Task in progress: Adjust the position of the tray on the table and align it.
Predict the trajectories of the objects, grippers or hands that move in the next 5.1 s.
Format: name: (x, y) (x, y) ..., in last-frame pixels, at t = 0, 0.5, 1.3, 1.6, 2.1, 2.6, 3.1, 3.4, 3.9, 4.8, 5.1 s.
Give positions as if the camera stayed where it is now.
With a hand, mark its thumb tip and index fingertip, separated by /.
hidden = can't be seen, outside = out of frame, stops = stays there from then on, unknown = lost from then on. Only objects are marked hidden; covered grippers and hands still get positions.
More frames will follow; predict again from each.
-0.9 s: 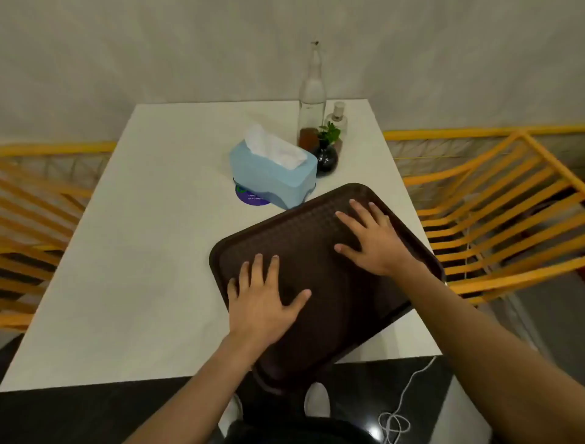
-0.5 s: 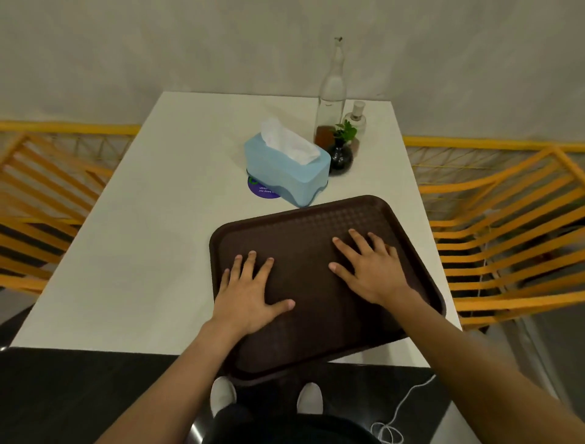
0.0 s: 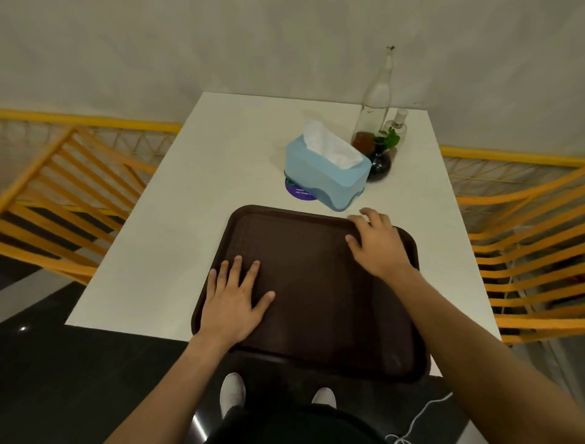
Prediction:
dark brown tray: (315, 283) (289, 280) (230, 265) (229, 266) (216, 241) (213, 236) (225, 203) (225, 197) (221, 205) (211, 202) (208, 196)
left hand: (272, 290)/(256, 259) (236, 266)/(230, 240) (159, 257)/(143, 228) (153, 258)/(144, 234) (143, 223)/(141, 206) (138, 228)/(136, 207) (155, 198)/(153, 173) (160, 193)/(158, 168) (154, 197)/(153, 174) (187, 187)/(187, 164) (266, 173)/(258, 140)
right hand: (349, 238)/(352, 220) (341, 232)/(348, 232) (282, 236)/(297, 227) (275, 239)/(284, 218) (262, 227)/(275, 210) (256, 236)/(269, 219) (263, 204)/(276, 191) (264, 197)/(276, 184) (262, 205)/(274, 190) (274, 195)/(292, 182) (322, 172)/(344, 158)

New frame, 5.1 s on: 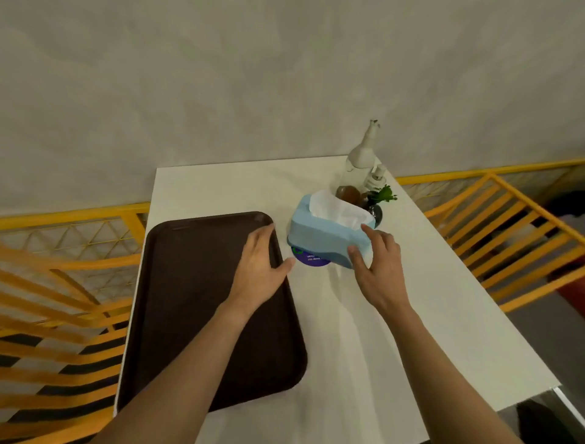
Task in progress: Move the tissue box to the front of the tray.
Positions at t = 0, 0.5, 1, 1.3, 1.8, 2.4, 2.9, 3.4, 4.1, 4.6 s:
light blue tissue box: (331, 230) (332, 228) (324, 222) (309, 210) (282, 187) (217, 188) (204, 184) (192, 170) (190, 165) (186, 164)
left hand: (292, 258)/(271, 224) (326, 245)/(289, 205) (313, 234)/(299, 205) (297, 219)/(281, 190) (272, 196)/(258, 174) (210, 198)/(177, 179) (177, 194)/(164, 179) (165, 179)/(154, 165) (163, 172)/(152, 159) (160, 172)/(148, 158)
right hand: (353, 245)/(365, 225) (344, 247)/(364, 215) (336, 243)/(360, 213) (318, 229)/(344, 202) (291, 201)/(311, 174) (238, 193)/(246, 170) (225, 191)/(225, 172) (213, 176)/(212, 158) (210, 169)/(209, 153) (206, 168)/(206, 153)

